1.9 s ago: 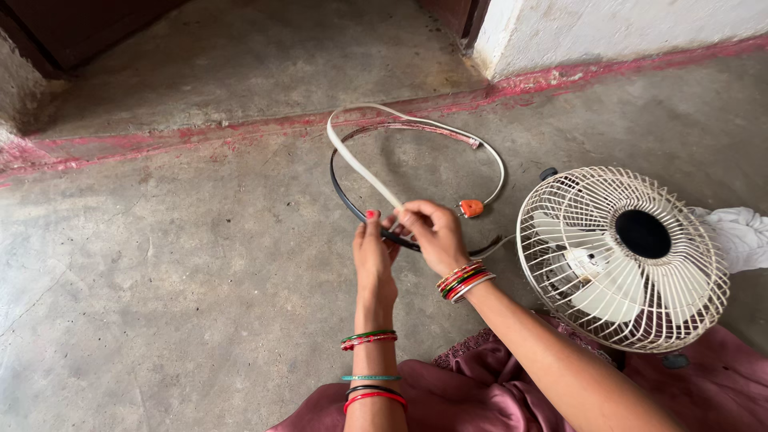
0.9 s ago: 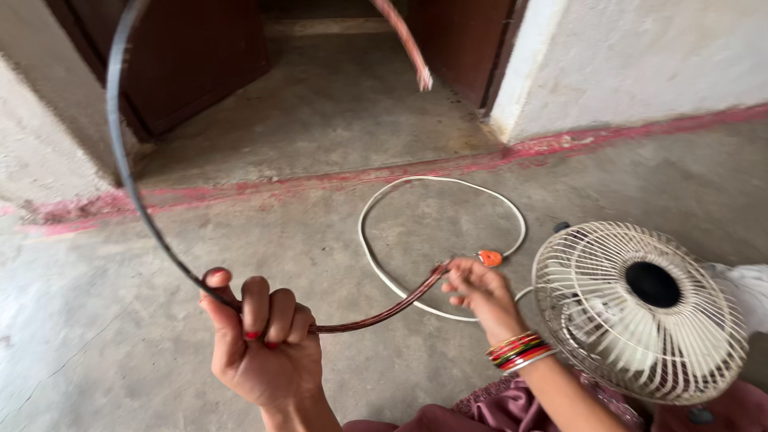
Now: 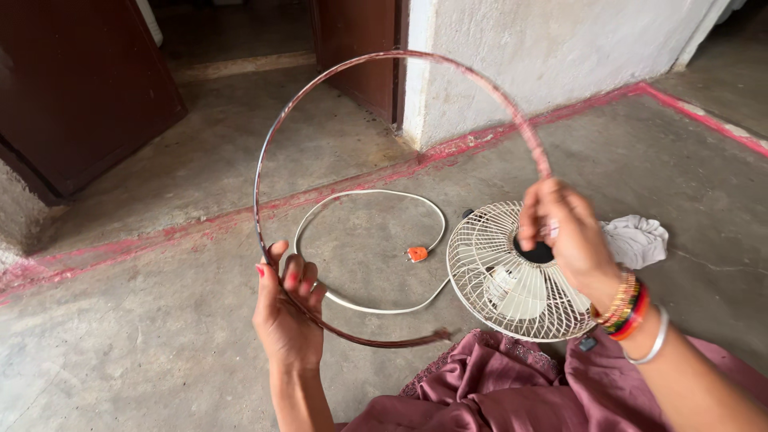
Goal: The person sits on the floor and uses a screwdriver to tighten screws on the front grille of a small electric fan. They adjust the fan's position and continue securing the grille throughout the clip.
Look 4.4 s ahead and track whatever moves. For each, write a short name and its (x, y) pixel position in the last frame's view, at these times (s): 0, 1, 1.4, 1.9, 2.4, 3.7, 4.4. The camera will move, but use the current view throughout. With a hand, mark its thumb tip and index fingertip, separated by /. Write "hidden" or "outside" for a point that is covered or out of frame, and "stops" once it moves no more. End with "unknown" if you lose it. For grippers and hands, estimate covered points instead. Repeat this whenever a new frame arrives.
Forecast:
black and red grille rim ring: (348, 64) (220, 298) (270, 215) (441, 90) (494, 93) (504, 201) (508, 201)
left hand: (266, 264)/(291, 246) (253, 286)/(272, 276) (399, 277)/(382, 244) (364, 271)/(288, 236) (403, 282)/(401, 273) (403, 280)/(397, 274) (414, 288)/(408, 281)
right hand: (551, 181)/(526, 203) (414, 356)/(400, 334) (495, 274)/(475, 276) (621, 221)/(588, 218) (636, 244)/(608, 243) (608, 310)/(598, 308) (604, 319)/(593, 313)

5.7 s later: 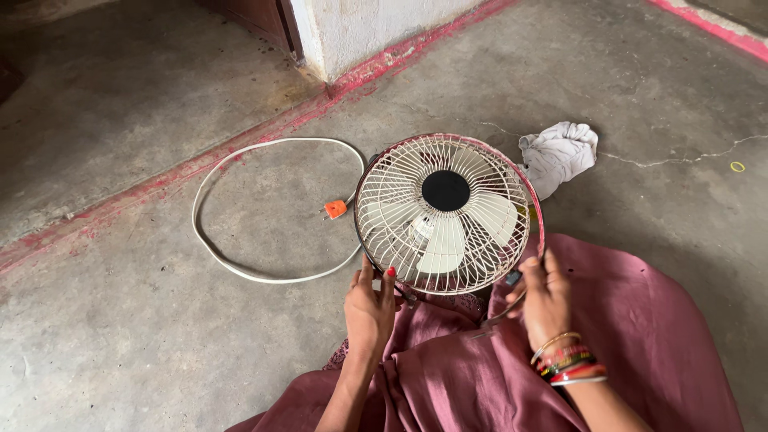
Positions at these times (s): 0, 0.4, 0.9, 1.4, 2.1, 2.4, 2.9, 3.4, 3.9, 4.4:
left hand: (389, 273)/(364, 258) (383, 261)/(358, 247) (373, 258)/(375, 258) (421, 286)/(415, 293) (404, 282)/(404, 288) (397, 285)/(394, 289) (386, 298)/(385, 295) (386, 282)/(385, 301) (388, 284)/(385, 300) (396, 280)/(392, 297)
right hand: (530, 260)/(535, 243) (527, 260)/(535, 243) (519, 263)/(529, 240) (535, 208)/(532, 191) (543, 213)/(543, 194) (549, 219)/(549, 200) (552, 227)/(551, 211) (549, 232)/(551, 216) (535, 241)/(543, 220) (528, 240)/(535, 221)

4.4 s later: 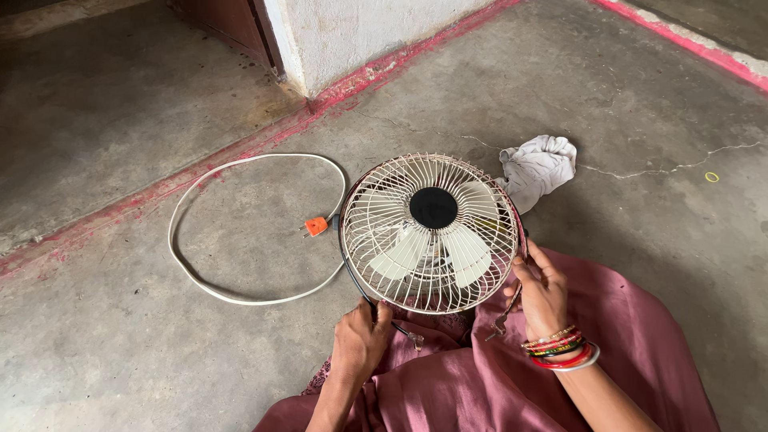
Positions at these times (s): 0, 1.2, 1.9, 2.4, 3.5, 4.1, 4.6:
black and red grille rim ring: (426, 160) (421, 158) (392, 153) (406, 158) stops
left hand: (381, 303)/(377, 320) (390, 306)/(384, 327) (372, 307)/(379, 309) (396, 305)/(404, 322) (416, 305)/(430, 317) (420, 307)/(438, 317) (420, 310)/(443, 314)
right hand: (514, 260)/(521, 240) (516, 265)/(519, 240) (504, 255)/(503, 233) (504, 259)/(505, 235) (470, 297)/(483, 276) (458, 304)/(480, 274) (459, 308)/(479, 274)

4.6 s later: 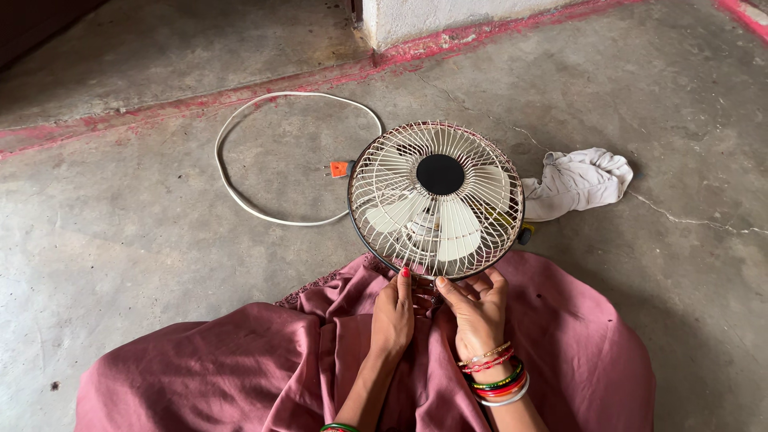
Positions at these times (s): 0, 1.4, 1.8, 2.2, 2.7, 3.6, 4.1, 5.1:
left hand: (403, 270)/(427, 284) (413, 278)/(431, 283) (418, 279)/(420, 286) (425, 279)/(431, 286) (424, 280)/(434, 283) (425, 276)/(439, 279) (431, 278)/(443, 288) (425, 279)/(440, 286)
right hand: (442, 283)/(477, 262) (448, 281)/(478, 264) (452, 280)/(481, 263) stops

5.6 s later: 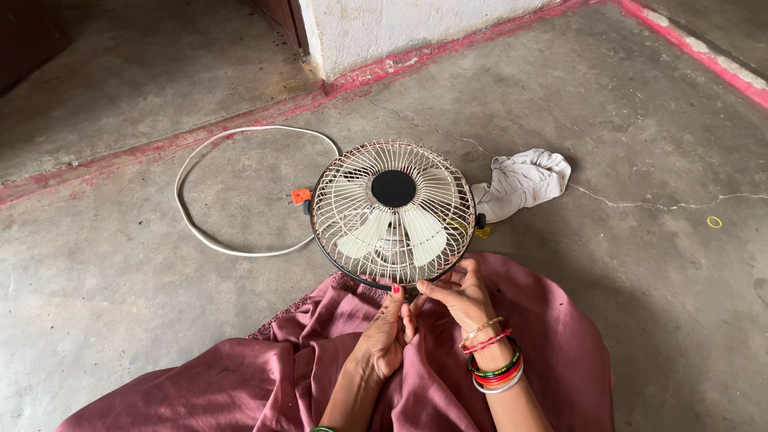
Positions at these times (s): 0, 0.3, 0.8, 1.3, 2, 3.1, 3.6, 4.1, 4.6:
black and red grille rim ring: (391, 145) (390, 144) (368, 136) (342, 155) (341, 159) (322, 206) (327, 175) (338, 161) (365, 140)
small white electric fan: (392, 214) (392, 213) (383, 208) (392, 217) (401, 215) (398, 212) (401, 217) (402, 213) (411, 209)
left hand: (394, 288)/(403, 287) (396, 288)/(408, 292) (395, 289)/(405, 291) (408, 287)/(412, 291) (410, 288)/(418, 289) (407, 286)/(417, 282) (409, 289)/(419, 287) (415, 295)/(423, 296) (400, 292)/(410, 288)
right hand: (424, 285)/(446, 261) (424, 284)/(446, 261) (385, 180)/(401, 164) (333, 151)/(346, 154) (345, 160)/(349, 165) (319, 209)/(331, 198) (329, 174)/(341, 172) (337, 163)/(351, 167) (373, 138)/(385, 145)

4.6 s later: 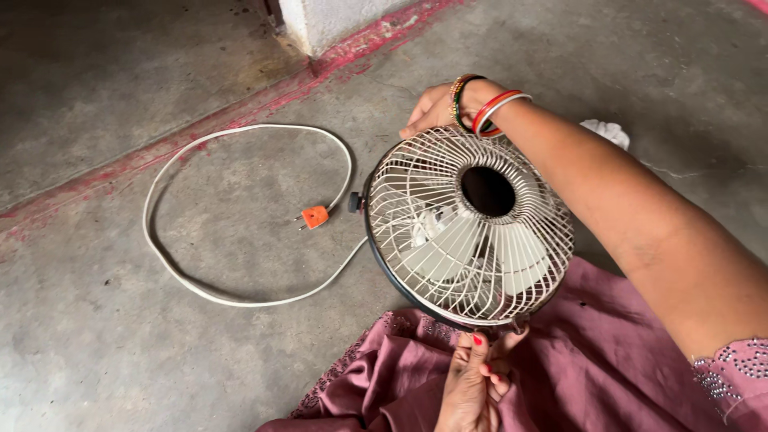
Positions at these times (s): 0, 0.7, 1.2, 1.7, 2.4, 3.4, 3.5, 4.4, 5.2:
black and red grille rim ring: (402, 142) (432, 136) (445, 140) (449, 146) (453, 146) (454, 145) (457, 147) (457, 149) (463, 153)
small white electric fan: (469, 224) (451, 231) (451, 231) (451, 235) (453, 236) (451, 237) (452, 238) (448, 238) (456, 247)
left hand: (479, 333)/(486, 324) (464, 338)/(467, 320) (450, 338)/(457, 320) (453, 339)/(460, 325) (448, 347)/(456, 347) (446, 341)/(455, 344) (448, 343)/(454, 343) (453, 341)/(459, 341) (460, 346)/(467, 337)
right hand: (405, 135)/(415, 141) (435, 131)/(433, 140) (461, 136)/(470, 150) (500, 157)/(496, 160) (535, 196)/(524, 189) (553, 221)/(541, 209) (558, 234)/(550, 216) (543, 232)/(542, 225) (517, 335)/(544, 286)

